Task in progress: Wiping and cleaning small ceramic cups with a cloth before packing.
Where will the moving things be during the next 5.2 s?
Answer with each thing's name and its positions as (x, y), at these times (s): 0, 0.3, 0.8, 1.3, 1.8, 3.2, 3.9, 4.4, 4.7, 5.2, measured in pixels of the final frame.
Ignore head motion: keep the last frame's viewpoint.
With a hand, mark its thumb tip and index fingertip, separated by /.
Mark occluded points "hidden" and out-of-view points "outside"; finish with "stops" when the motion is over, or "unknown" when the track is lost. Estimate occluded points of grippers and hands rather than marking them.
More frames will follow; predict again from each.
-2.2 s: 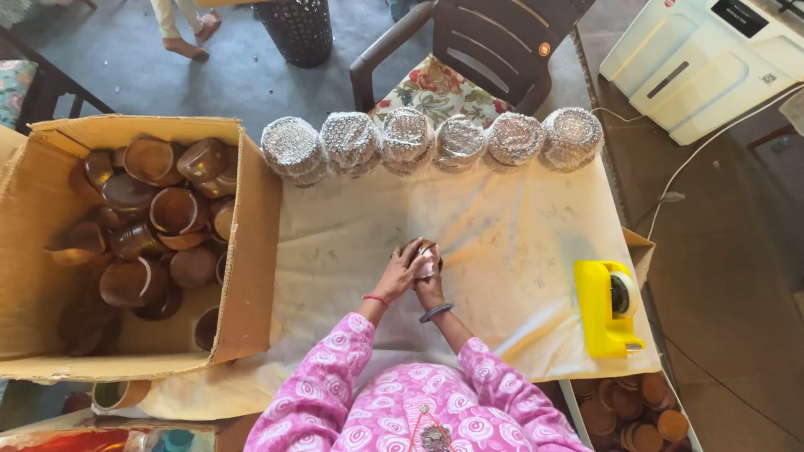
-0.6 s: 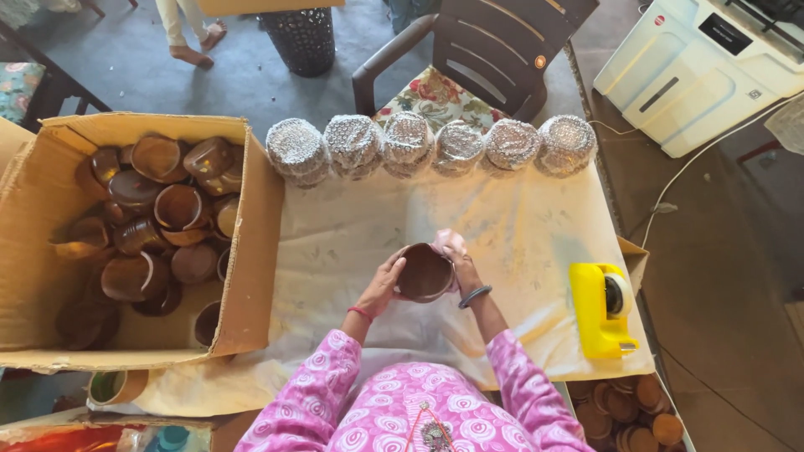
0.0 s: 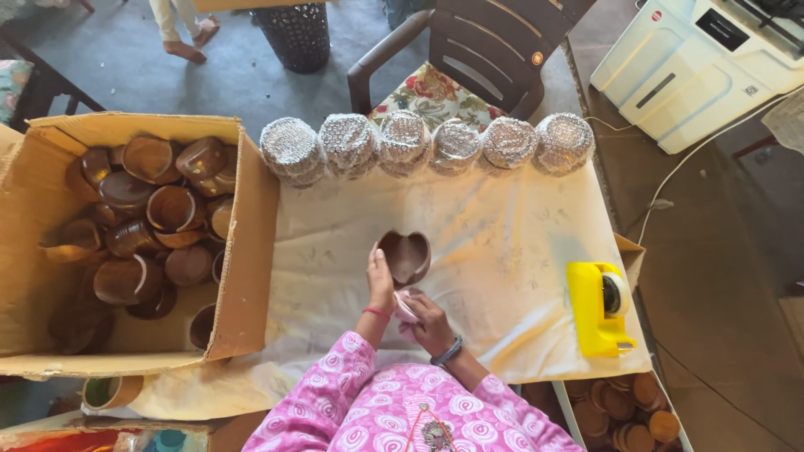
small brown cup with notched rim: (404, 256) (405, 259) (419, 269) (427, 274) (425, 257) (427, 250) (424, 270) stops
pink cloth: (406, 305) (445, 270) (441, 244) (458, 263) (459, 285) (432, 273) (444, 274) (419, 274) (417, 254) (420, 252)
left hand: (380, 248)/(381, 239) (377, 255)/(394, 250) (393, 258)/(407, 253) (400, 242)/(402, 246) (418, 256)/(423, 253) (419, 252)/(423, 249) (433, 286)/(430, 276) (426, 294)/(435, 291) stops
right hand: (416, 311)/(408, 290) (442, 281)/(449, 263) (449, 238)/(442, 227) (447, 277)/(454, 262) (453, 289)/(461, 271) (427, 291)/(421, 265) (452, 264)/(451, 256) (427, 281)/(427, 256) (421, 261)/(414, 242) (424, 260)/(420, 245)

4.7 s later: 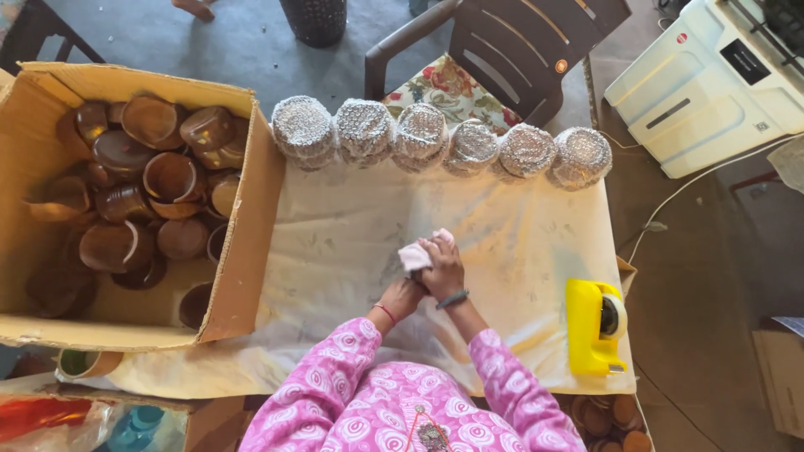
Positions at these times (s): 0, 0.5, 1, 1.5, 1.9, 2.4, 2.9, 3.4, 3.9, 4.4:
pink cloth: (422, 252) (424, 250) (427, 247) (449, 279) (430, 271) (423, 273) (452, 277) (420, 262) (454, 243) (415, 249)
right hand: (425, 260)/(420, 239) (428, 259)/(425, 242) (429, 257)/(427, 239) (452, 274)/(449, 263) (431, 284)/(427, 259) (423, 288)/(421, 270) (467, 267)/(467, 260) (418, 276)/(419, 245) (453, 239)/(455, 230) (413, 260)/(414, 240)

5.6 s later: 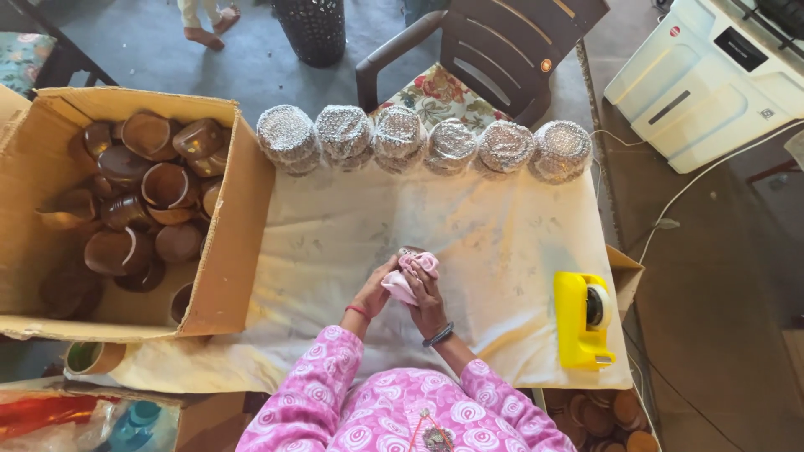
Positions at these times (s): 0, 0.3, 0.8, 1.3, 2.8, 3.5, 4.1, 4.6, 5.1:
small brown cup with notched rim: (411, 264) (413, 263) (416, 269) (415, 261) (414, 277) (423, 258) (428, 261) (422, 257) (427, 271)
pink cloth: (410, 275) (411, 272) (449, 242) (387, 260) (435, 285) (412, 270) (470, 261) (418, 259) (421, 251)
left hand: (393, 257)/(411, 258) (406, 273)/(414, 262) (399, 272)/(410, 265) (383, 262)/(391, 261) (401, 281)/(407, 269) (419, 289)/(422, 281) (423, 286)/(424, 281) (427, 287)/(429, 277) (419, 295)/(424, 290)
right hand: (404, 293)/(405, 266) (413, 285)/(407, 259) (445, 251)/(439, 240) (389, 273)/(383, 246) (439, 273)/(439, 274) (415, 275)/(413, 258) (475, 253)/(475, 244) (421, 271)/(416, 244) (424, 254)/(424, 239)

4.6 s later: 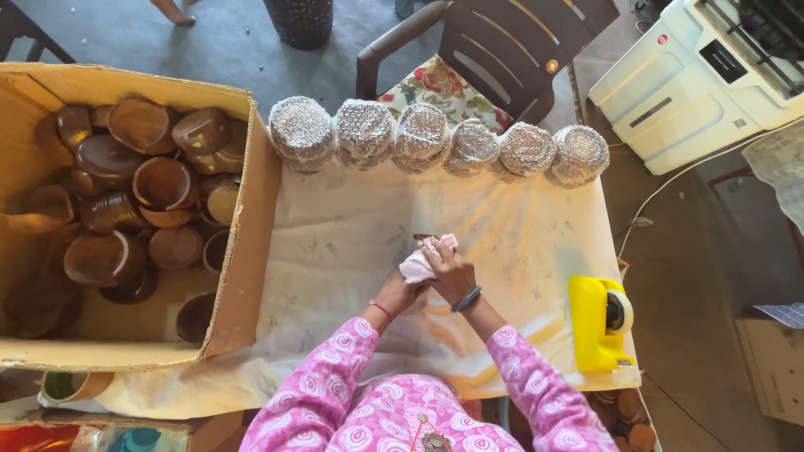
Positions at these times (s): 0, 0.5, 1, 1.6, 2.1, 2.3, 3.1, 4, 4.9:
small brown cup with notched rim: (423, 257) (425, 270) (417, 272) (422, 276) (425, 266) (417, 260) (431, 282) (423, 272) (442, 262)
pink cloth: (425, 260) (425, 252) (410, 259) (420, 242) (434, 268) (464, 261) (455, 302) (436, 261) (449, 266)
left hand: (429, 287)/(431, 277) (418, 294)/(423, 290) (422, 298)/(426, 295) (421, 299)/(423, 294) (420, 293)/(419, 290) (423, 291)/(428, 281) (418, 297)/(433, 290) (420, 269)/(414, 250) (449, 274)/(460, 250)
right hand: (426, 272)/(423, 246) (428, 254)/(427, 239) (412, 269)/(407, 247) (413, 252)/(419, 238) (440, 273)/(444, 255) (454, 265)/(459, 258) (463, 272)/(454, 266) (426, 278)/(445, 257) (443, 269)/(443, 254)

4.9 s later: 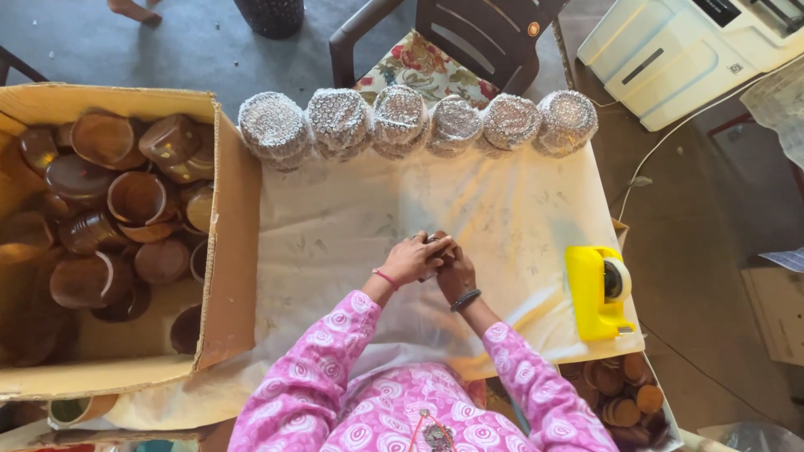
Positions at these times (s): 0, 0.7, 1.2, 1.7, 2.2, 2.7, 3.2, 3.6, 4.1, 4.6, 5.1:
small brown cup with notched rim: (432, 251) (412, 264) (415, 272) (409, 261) (418, 275) (409, 261) (412, 261) (391, 244) (396, 246) (410, 256) (404, 246)
pink cloth: (440, 255) (464, 266) (439, 252) (439, 267) (427, 248) (426, 262) (424, 262) (443, 259) (414, 275) (448, 251) (433, 240)
left hand: (440, 263)/(449, 237) (405, 259)/(400, 240) (413, 285)/(407, 247) (398, 269)/(387, 246) (415, 284)/(402, 253) (407, 271)/(394, 247) (412, 274)/(396, 243) (376, 253)/(366, 241) (385, 259)/(365, 242) (387, 262)/(392, 248) (403, 265)/(392, 229)
right hand: (434, 258)/(432, 243) (463, 268)/(463, 260) (432, 254)/(443, 242) (440, 266)/(446, 260) (432, 253)/(433, 234) (437, 263)/(432, 245) (415, 270)/(417, 257) (441, 265)/(445, 255) (412, 286)/(414, 268) (447, 256)/(448, 248) (436, 246)/(430, 228)

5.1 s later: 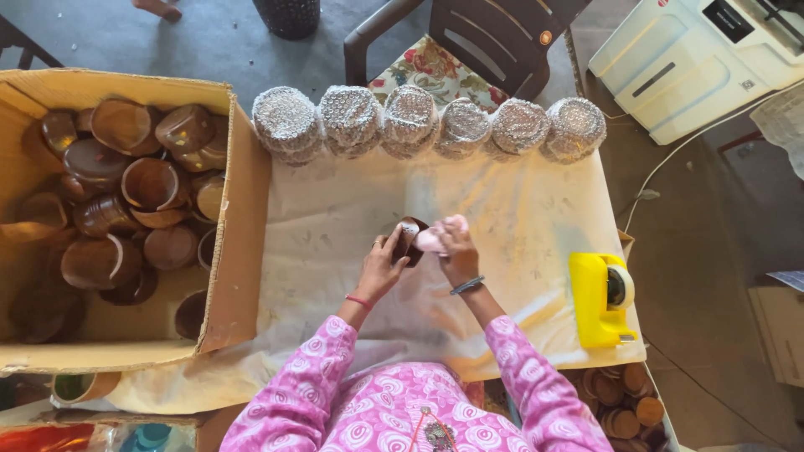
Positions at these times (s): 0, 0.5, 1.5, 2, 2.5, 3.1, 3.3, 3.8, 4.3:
small brown cup with notched rim: (410, 241) (419, 242) (415, 281) (408, 249) (416, 251) (407, 250) (407, 255) (405, 255) (405, 245)
pink cloth: (438, 236) (423, 256) (435, 248) (445, 267) (424, 254) (447, 260) (444, 250) (437, 241) (413, 278)
left hand: (408, 259)/(399, 224) (415, 266)/(411, 229) (410, 273)/(407, 249) (395, 255)/(384, 231) (409, 265)/(401, 234) (379, 251)/(388, 254) (381, 257)/(390, 261) (382, 254)/(390, 258) (388, 258)/(388, 249)
right hand: (441, 243)/(437, 224) (410, 265)/(409, 245) (428, 264)/(430, 246) (439, 270)/(449, 267) (416, 261)/(412, 260) (446, 268)/(452, 252) (443, 253)/(444, 239) (432, 254)/(435, 234) (409, 293)/(407, 270)

